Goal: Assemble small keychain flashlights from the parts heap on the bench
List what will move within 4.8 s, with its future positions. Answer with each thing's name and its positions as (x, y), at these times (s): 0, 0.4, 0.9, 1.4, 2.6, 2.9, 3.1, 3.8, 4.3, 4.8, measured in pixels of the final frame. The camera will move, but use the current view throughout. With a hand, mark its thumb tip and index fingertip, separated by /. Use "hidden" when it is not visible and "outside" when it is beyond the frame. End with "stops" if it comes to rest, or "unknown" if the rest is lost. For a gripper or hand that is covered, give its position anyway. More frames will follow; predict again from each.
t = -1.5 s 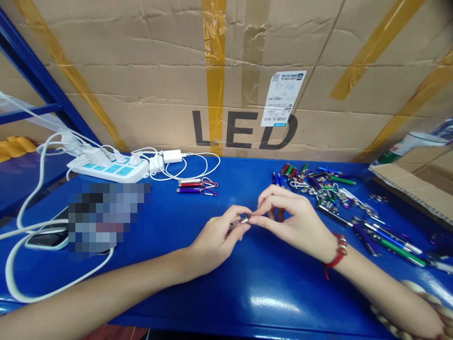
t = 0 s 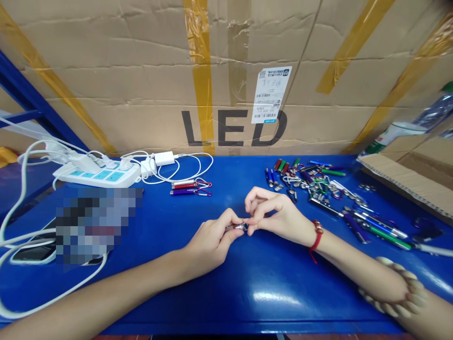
gray metal flashlight body: (237, 228) (234, 225) (231, 221) (234, 224) (233, 216) (235, 215) (236, 216) (240, 228) (237, 226) (231, 227)
small metal end cap: (246, 227) (243, 223) (242, 216) (246, 221) (242, 214) (243, 215) (244, 215) (246, 228) (244, 224) (240, 220)
left hand: (239, 228)/(239, 232) (235, 225)/(235, 230) (237, 221)/(237, 221) (241, 225)/(252, 217) (236, 216)/(245, 219) (238, 215)/(246, 220) (239, 217)/(245, 223) (241, 230)/(246, 242) (239, 226)/(245, 236) (238, 224)/(240, 233)
right hand: (245, 229)/(249, 230) (240, 230)/(253, 227) (240, 218)/(249, 221) (244, 227)/(255, 225) (241, 217)/(245, 220) (242, 216)/(246, 220) (242, 217)/(246, 220) (246, 227)/(251, 235) (240, 233)/(254, 230) (237, 220)/(254, 226)

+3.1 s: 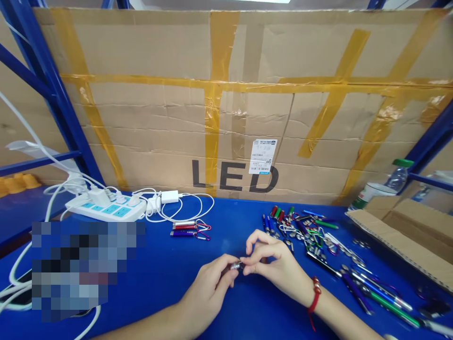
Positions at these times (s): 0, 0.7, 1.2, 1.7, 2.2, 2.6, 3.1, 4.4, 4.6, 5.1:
gray metal flashlight body: (234, 267) (237, 282) (234, 278) (227, 279) (226, 272) stops
small metal end cap: (241, 266) (243, 281) (241, 277) (237, 272) (236, 267) (236, 266) (237, 264) stops
left hand: (236, 268)/(242, 276) (238, 284)/(242, 301) (236, 280)/(241, 292) (235, 276)/(237, 288) (235, 272)/(240, 277) (235, 271)/(242, 271) (234, 269)/(236, 290) (234, 269)/(240, 268) (234, 268)/(241, 267) (236, 268)/(240, 273)
right hand: (239, 269)/(243, 272) (243, 281)/(247, 291) (236, 288)/(251, 286) (234, 272)/(251, 281) (236, 264)/(249, 275) (234, 265)/(249, 275) (232, 265)/(245, 271) (233, 262)/(236, 262) (234, 261)/(236, 262) (236, 258)/(236, 260)

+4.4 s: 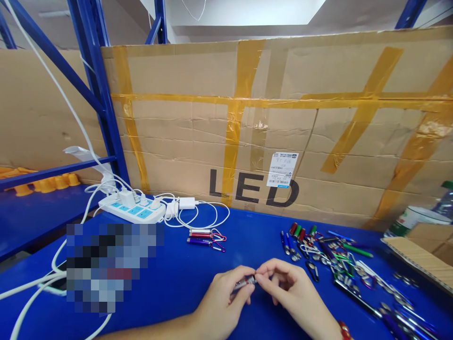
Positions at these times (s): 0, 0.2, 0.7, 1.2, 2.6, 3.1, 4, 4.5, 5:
gray metal flashlight body: (243, 282) (243, 283) (244, 284) (247, 291) (247, 293) (251, 300) (247, 293) stops
small metal end cap: (256, 278) (255, 277) (256, 278) (258, 278) (258, 286) (265, 299) (262, 282) stops
left hand: (253, 285)/(260, 286) (254, 285)/(261, 284) (256, 285)/(261, 291) (258, 292)/(263, 279) (255, 295)/(263, 300) (259, 299)/(260, 316) (260, 295)/(260, 303) (259, 295)/(262, 289) (257, 296)/(267, 292)
right hand: (254, 278)/(255, 278) (254, 277)/(255, 279) (257, 273)/(255, 276) (257, 275)/(256, 273) (256, 293)/(255, 291) (262, 305)/(259, 297) (259, 286)/(261, 281) (262, 293)/(262, 285) (261, 294)/(270, 297)

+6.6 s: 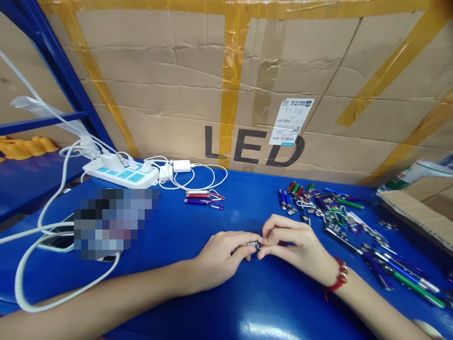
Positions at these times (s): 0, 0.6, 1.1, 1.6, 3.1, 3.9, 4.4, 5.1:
gray metal flashlight body: (251, 245) (249, 244) (248, 248) (245, 243) (247, 242) stops
small metal end cap: (259, 246) (260, 242) (261, 247) (259, 241) (260, 239) (259, 242) (259, 235) hidden
left hand: (253, 244)/(264, 253) (253, 243)/(251, 250) (252, 249)/(250, 256) (253, 244)/(265, 240) (252, 242)/(255, 248) (248, 243)/(252, 248) (252, 243)/(254, 241) (262, 240)/(258, 235)
right hand: (260, 250)/(264, 254) (261, 246)/(262, 250) (257, 254)/(269, 252) (255, 253)/(267, 250) (260, 244)/(262, 246) (253, 249)/(267, 251) (255, 239)/(264, 241) (305, 200)/(306, 202)

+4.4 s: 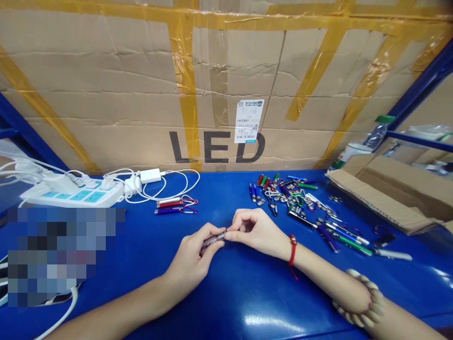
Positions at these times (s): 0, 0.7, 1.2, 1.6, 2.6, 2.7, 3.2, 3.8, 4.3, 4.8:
right hand: (221, 237)/(233, 237) (269, 191)/(270, 192) (311, 187)/(313, 179) (300, 185)/(309, 175) (290, 185)/(296, 177) (290, 185)/(294, 179) (288, 185)/(290, 181) (297, 187)/(291, 186) (291, 180)/(288, 180) (224, 234)/(225, 238)

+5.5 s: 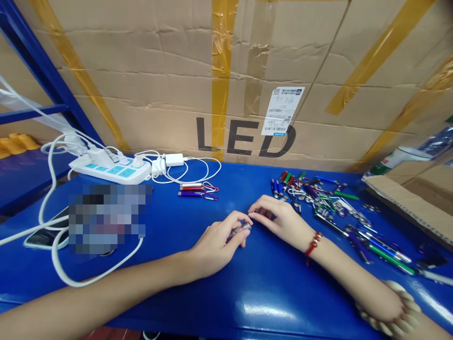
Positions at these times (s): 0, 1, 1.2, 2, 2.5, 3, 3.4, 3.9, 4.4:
gray metal flashlight body: (239, 230) (240, 228) (244, 231) (242, 227) (246, 235) (246, 235) (245, 228) (246, 234) (248, 237)
small dark end cap: (250, 213) (251, 221) (256, 229) (250, 226) (255, 235) (254, 233) (251, 226) (254, 235) (255, 238)
left hand: (247, 230)/(251, 226) (246, 229)/(245, 230) (248, 234)/(248, 239) (247, 229)/(254, 231) (247, 237)/(248, 248) (248, 236)/(256, 236) (246, 230)/(257, 228) (246, 236)/(252, 244) (248, 238)/(256, 242)
right hand: (253, 216)/(251, 217) (250, 222)/(251, 224) (256, 233)/(259, 229) (251, 229)/(249, 223) (260, 233)/(256, 238) (255, 234)/(257, 237) (254, 231)/(253, 226) (261, 231)/(259, 240) (261, 234)/(259, 242)

